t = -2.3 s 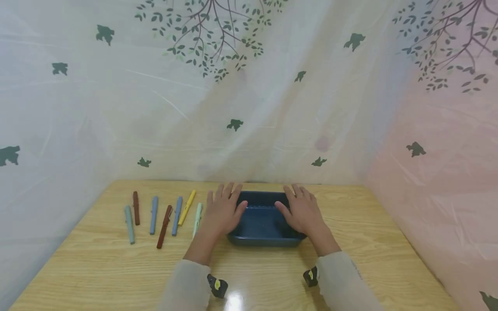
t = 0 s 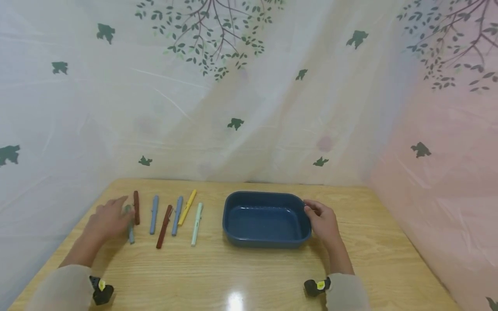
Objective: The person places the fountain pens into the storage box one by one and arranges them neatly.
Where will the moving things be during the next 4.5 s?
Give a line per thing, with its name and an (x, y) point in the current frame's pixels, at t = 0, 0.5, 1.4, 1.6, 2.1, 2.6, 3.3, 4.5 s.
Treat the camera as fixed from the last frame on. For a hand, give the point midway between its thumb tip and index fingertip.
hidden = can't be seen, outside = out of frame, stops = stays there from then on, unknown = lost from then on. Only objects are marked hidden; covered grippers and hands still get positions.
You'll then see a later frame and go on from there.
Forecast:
gray-green fountain pen: (130, 225) (130, 225) (125, 223) (123, 222) (121, 220) (124, 213) (138, 202) (169, 187)
left hand: (131, 203) (129, 210) (127, 213) (126, 213) (124, 211) (127, 204) (140, 191) (173, 176)

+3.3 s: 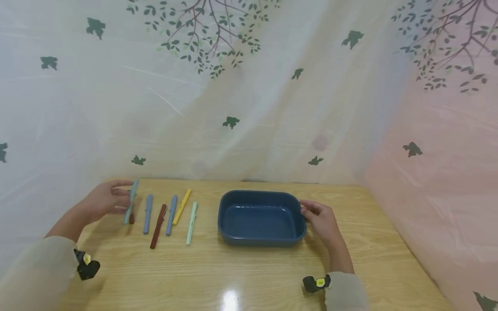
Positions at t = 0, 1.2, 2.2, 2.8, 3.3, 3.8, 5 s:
gray-green fountain pen: (132, 202) (164, 187) (200, 184) (220, 183) (237, 189) (252, 201) (277, 218)
left hand: (134, 191) (168, 175) (204, 175) (224, 175) (241, 178) (256, 189) (278, 212)

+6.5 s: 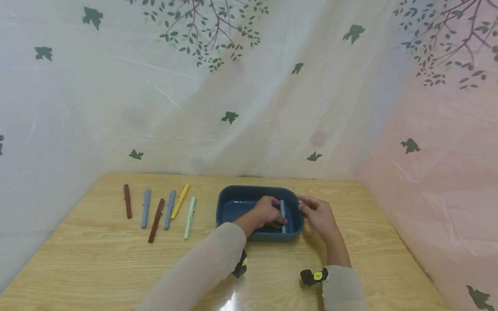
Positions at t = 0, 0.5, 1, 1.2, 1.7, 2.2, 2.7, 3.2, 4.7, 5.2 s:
left hand: (285, 214) (283, 214) (281, 214) (279, 207) (266, 188) (241, 177) (205, 179) (177, 187) (128, 195) (129, 196)

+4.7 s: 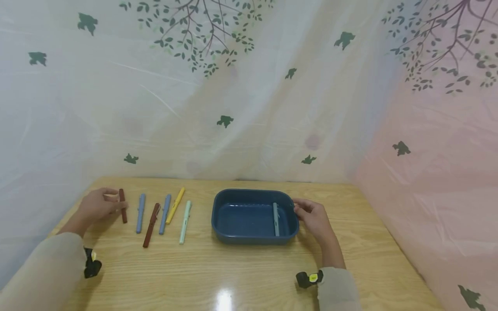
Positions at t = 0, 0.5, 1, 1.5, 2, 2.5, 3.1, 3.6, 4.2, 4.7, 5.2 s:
dark red fountain pen: (123, 206) (120, 206) (120, 205) (120, 195) (118, 185) (119, 182) (144, 184) (165, 182) (183, 181) (195, 183) (212, 187)
left hand: (122, 199) (123, 200) (122, 199) (122, 189) (121, 180) (121, 176) (147, 176) (168, 174) (184, 173) (198, 175) (215, 181)

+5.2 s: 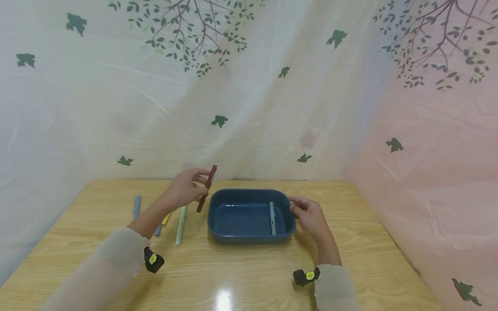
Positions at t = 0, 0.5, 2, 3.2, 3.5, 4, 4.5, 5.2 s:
dark red fountain pen: (207, 188) (229, 193) (260, 214) (268, 218) stops
left hand: (210, 182) (232, 189) (262, 210) (269, 215) (269, 216) (269, 216) (269, 216) (256, 206)

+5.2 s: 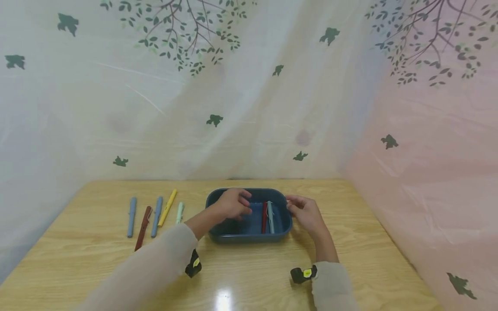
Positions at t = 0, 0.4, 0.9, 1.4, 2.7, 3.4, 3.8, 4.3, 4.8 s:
blue fountain pen: (132, 217) (132, 217) (132, 217) hidden (131, 217) (128, 217) (125, 215) (126, 212) (129, 205)
left hand: (252, 204) (238, 196) (206, 190) (171, 191) (136, 206) (133, 208) (128, 206) (129, 202) (132, 194)

